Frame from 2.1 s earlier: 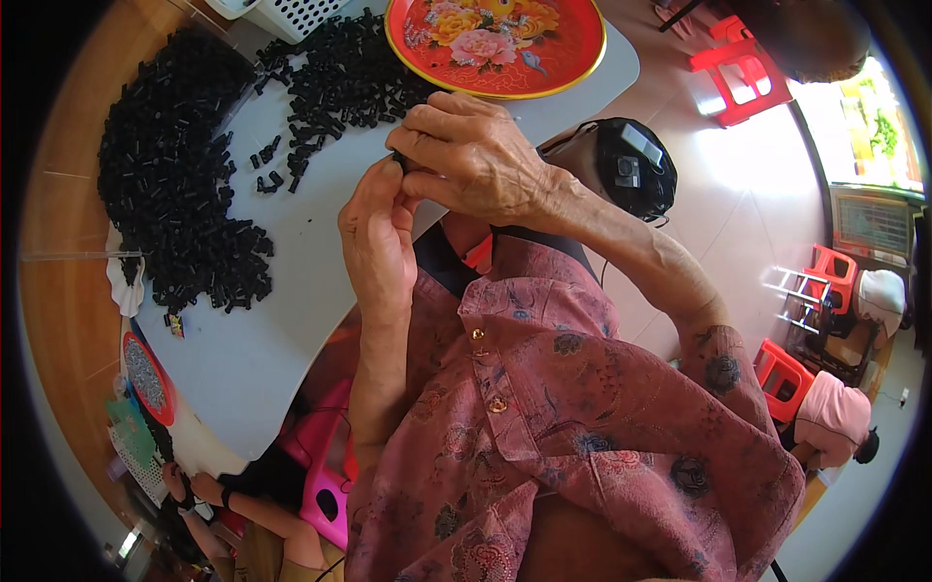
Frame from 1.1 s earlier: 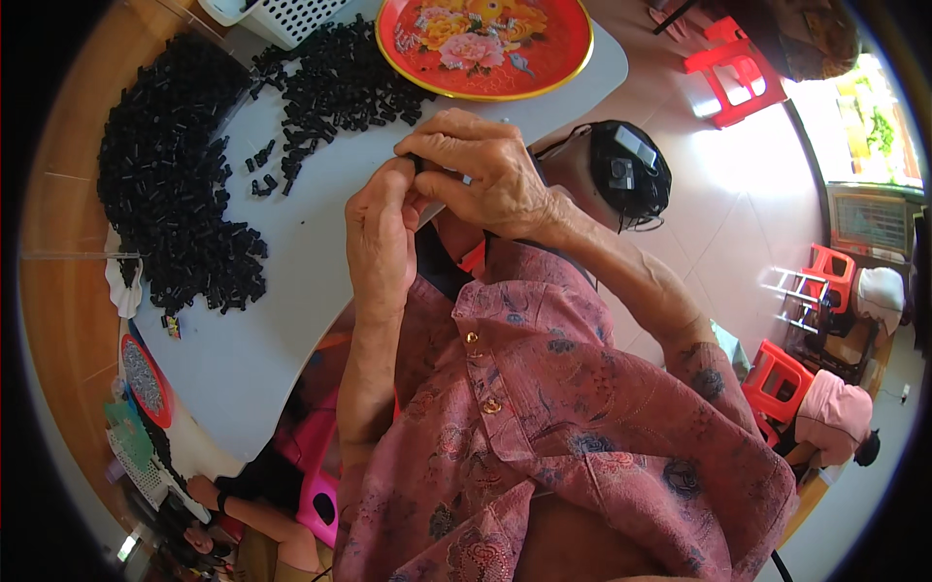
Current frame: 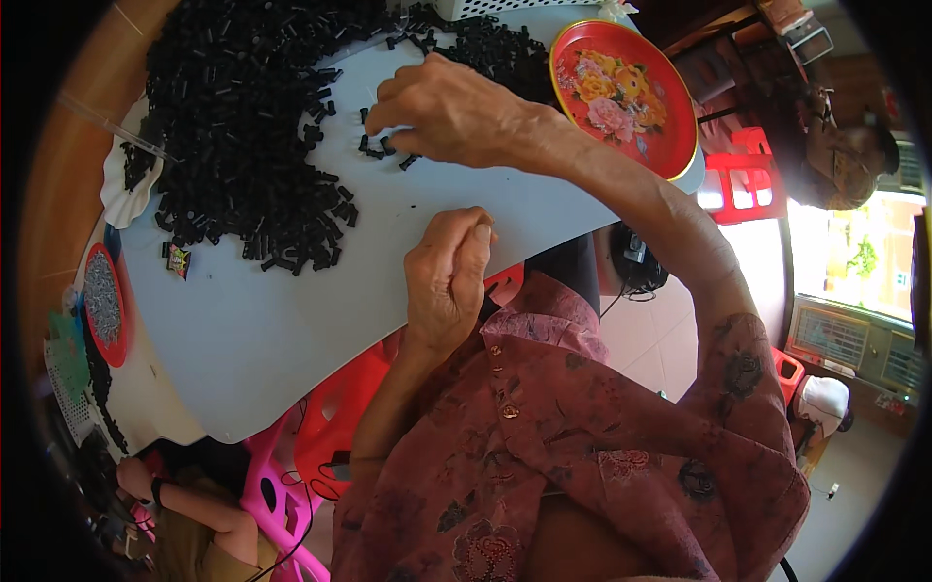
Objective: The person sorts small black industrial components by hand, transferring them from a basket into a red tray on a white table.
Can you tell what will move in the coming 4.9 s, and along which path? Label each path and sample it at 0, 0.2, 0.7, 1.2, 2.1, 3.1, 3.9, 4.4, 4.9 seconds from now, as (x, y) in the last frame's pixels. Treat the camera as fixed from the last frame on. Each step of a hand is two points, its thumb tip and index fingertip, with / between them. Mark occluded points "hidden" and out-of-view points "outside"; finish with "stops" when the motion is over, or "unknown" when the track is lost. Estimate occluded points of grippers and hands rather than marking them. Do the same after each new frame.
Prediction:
small black plastic sleeve: (387, 144) (393, 141) (460, 198) (480, 214) (474, 214) (477, 211) (469, 226) (443, 224) (480, 200)
small black plastic plug: hidden hidden hidden (444, 161) (444, 161) (444, 161) (444, 161) (443, 165) (494, 201)
left hand: (475, 227)/(484, 223) (475, 228)/(485, 225) (446, 202)/(457, 200) (476, 224)/(469, 202) (467, 220)/(461, 207) (481, 219)/(470, 209) (473, 231)/(462, 219) (445, 234)/(438, 218) (480, 208)/(475, 197)
right hand: (400, 125)/(392, 119) (406, 137)/(404, 129) (477, 209)/(463, 187) (495, 216)/(483, 201) (499, 211)/(492, 201) (537, 174)/(529, 166) (487, 211)/(493, 216) (455, 168)/(449, 158) (500, 216)/(493, 205)

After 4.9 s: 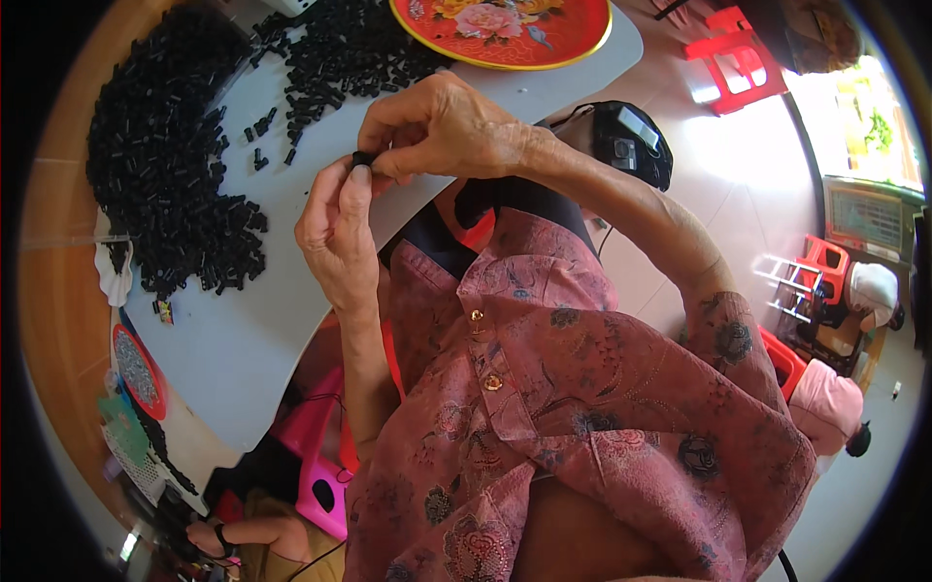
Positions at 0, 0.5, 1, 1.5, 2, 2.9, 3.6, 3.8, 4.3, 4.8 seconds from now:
small black plastic sleeve: (360, 160) (363, 154) (368, 152) (369, 158) (366, 153) hidden (368, 143) (369, 143) hidden hidden
small black plastic plug: (370, 156) (371, 133) (372, 143) (371, 150) (368, 138) hidden hidden hidden hidden hidden
left hand: (359, 168)/(361, 159) (365, 161)/(365, 154) (369, 160)/(371, 152) (366, 163)/(372, 162) (359, 160)/(376, 153) (355, 149)/(364, 151) (355, 148)/(367, 157) (358, 146)/(365, 154) (320, 195)/(358, 195) (336, 214)/(350, 209)
right hand: (384, 168)/(377, 160) (371, 127)/(370, 127) (369, 132)/(369, 138) (373, 142)/(367, 141) (384, 164)/(360, 127) (368, 174)/(358, 142) (378, 165)/(359, 133) (379, 164)/(362, 134) outside (234, 87)/(223, 74)

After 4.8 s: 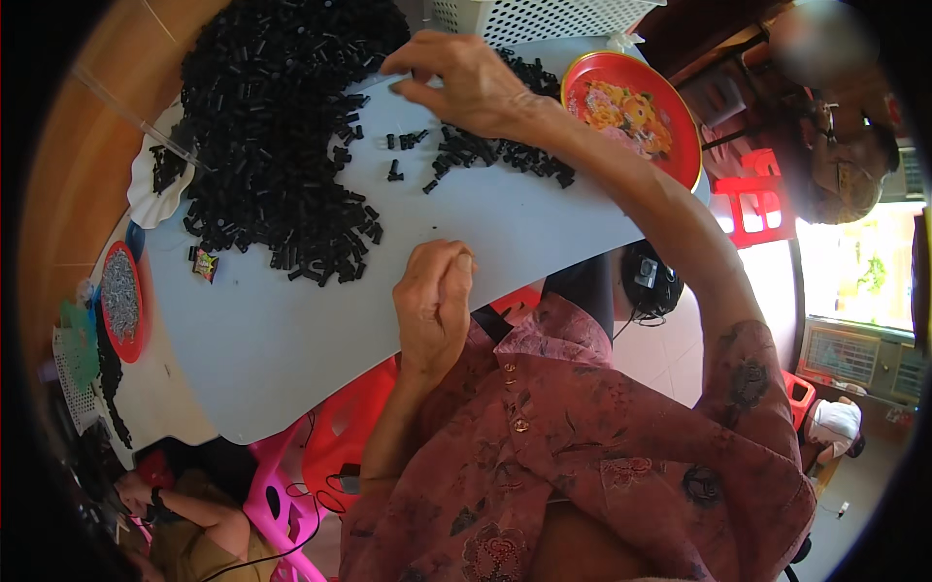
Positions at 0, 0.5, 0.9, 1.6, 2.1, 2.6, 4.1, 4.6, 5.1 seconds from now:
small black plastic sleeve: hidden hidden hidden hidden (432, 135) (489, 211) (505, 208) (486, 212) (501, 222)
left hand: (459, 257)/(469, 257) (461, 261)/(469, 261) (461, 260)/(467, 258) (463, 256)/(467, 254) (456, 253)/(458, 246) (488, 222)/(480, 202) (494, 212)/(508, 221) (487, 222)/(494, 232) (502, 230)/(502, 226)
right hand: (401, 86)/(394, 65) (384, 121)/(374, 114) (443, 92)/(432, 86) (437, 92)/(430, 85) (445, 135)/(431, 121) (497, 197)/(484, 200) (514, 216)/(504, 205) (623, 134)/(621, 124) (594, 107)/(592, 97)

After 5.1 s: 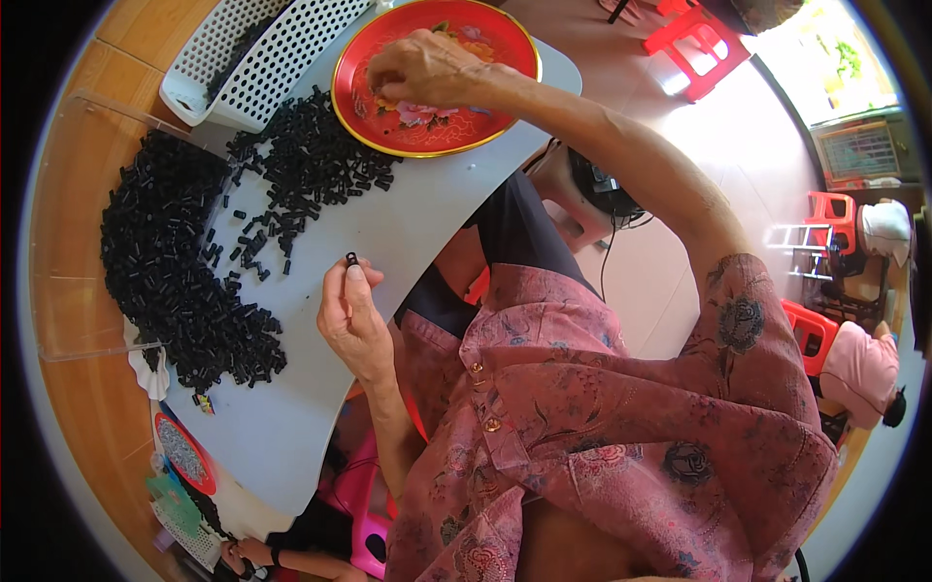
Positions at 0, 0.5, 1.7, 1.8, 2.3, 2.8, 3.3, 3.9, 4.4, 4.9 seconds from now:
small black plastic sleeve: (351, 260) (356, 259) (355, 264) (356, 260) (356, 257) (352, 263) (340, 289) (340, 290) (343, 256) (341, 257)
left hand: (351, 270)/(359, 261) (357, 269)/(362, 261) (356, 272)/(361, 265) (357, 268)/(361, 262) (353, 267)/(366, 258) (344, 272)/(356, 258) (339, 297)/(355, 289) (344, 296)/(351, 289) (341, 266)/(349, 250) (340, 266)/(347, 252)
right hand: (385, 86)/(379, 78) (393, 81)/(390, 79) (393, 71)/(397, 65) (396, 70)/(397, 61) (358, 241)/(351, 238) (355, 249)/(346, 247) (324, 267)/(318, 264) (320, 239)/(314, 234) (331, 238)/(329, 241) (334, 243)/(333, 242)

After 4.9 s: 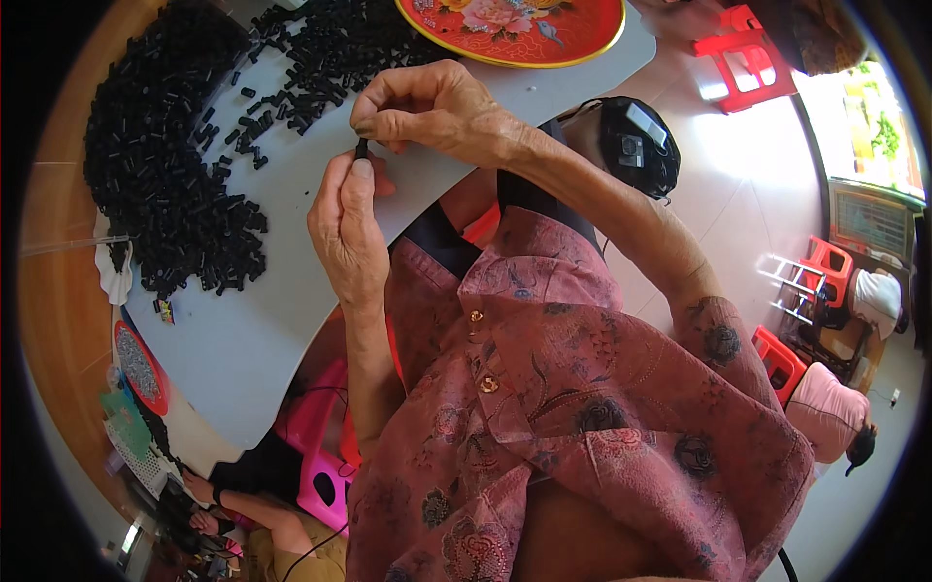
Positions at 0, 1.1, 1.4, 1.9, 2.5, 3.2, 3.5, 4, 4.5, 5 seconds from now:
small black plastic sleeve: (361, 151) (352, 158) (344, 147) (345, 156) (347, 168) hidden hidden hidden hidden hidden
small black plastic plug: (363, 140) (352, 148) (342, 132) hidden hidden hidden hidden hidden hidden hidden
small black plastic sleeve: hidden hidden hidden hidden hidden hidden hidden hidden (284, 96) (352, 143)
left hand: (359, 160)/(367, 149) (343, 165)/(370, 162) (329, 154)/(357, 164) (331, 159)/(356, 170) (316, 166)/(343, 175) (376, 187)/(385, 185) (383, 187)/(390, 184) (373, 180)/(387, 177) (366, 178)/(379, 174) (350, 156)/(347, 144)
right hand: (360, 130)/(357, 131) (362, 154)/(346, 146) (369, 168)/(327, 126) (362, 176)/(343, 148) (365, 188)/(338, 154) outside (297, 53)/(288, 53) (304, 87)/(301, 81) (297, 96)/(278, 91) (354, 129)/(346, 130)

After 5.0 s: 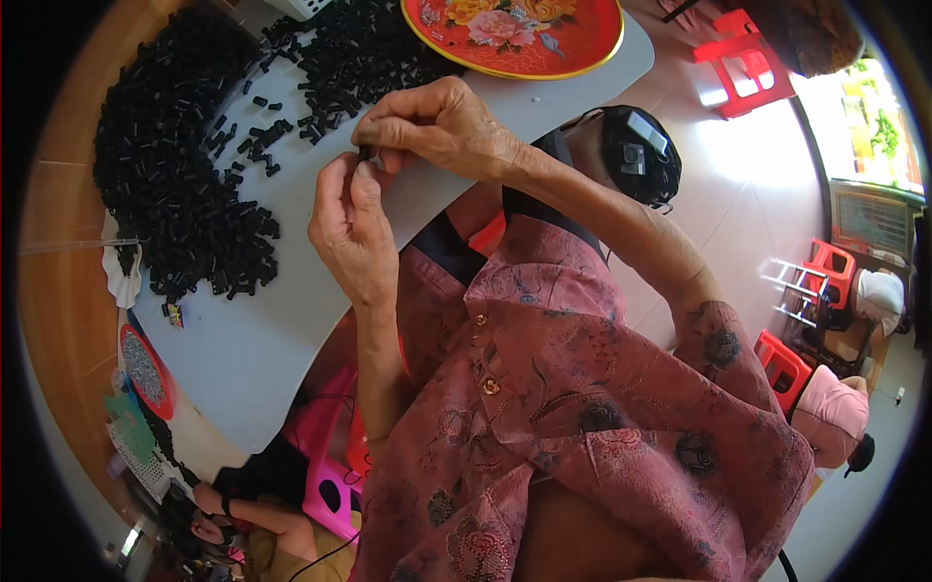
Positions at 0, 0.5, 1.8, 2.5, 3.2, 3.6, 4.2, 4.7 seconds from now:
small black plastic sleeve: (366, 151) (365, 162) (373, 173) (364, 179) (369, 176) (380, 165) stops
small black plastic plug: (395, 113) (395, 113) (395, 113) (395, 113) (386, 139) (385, 151) (386, 156) (386, 161)
left hand: (364, 164)/(361, 153) (376, 169)/(365, 153) (375, 181)/(373, 175) (364, 190)/(369, 182) (372, 185)/(373, 172) (380, 171)/(382, 165) stops
right hand: (368, 138)/(359, 139) (373, 157)/(368, 152) (400, 98)/(383, 90) (400, 153)/(388, 145) (385, 129)/(380, 128) (383, 136)/(374, 137) unknown

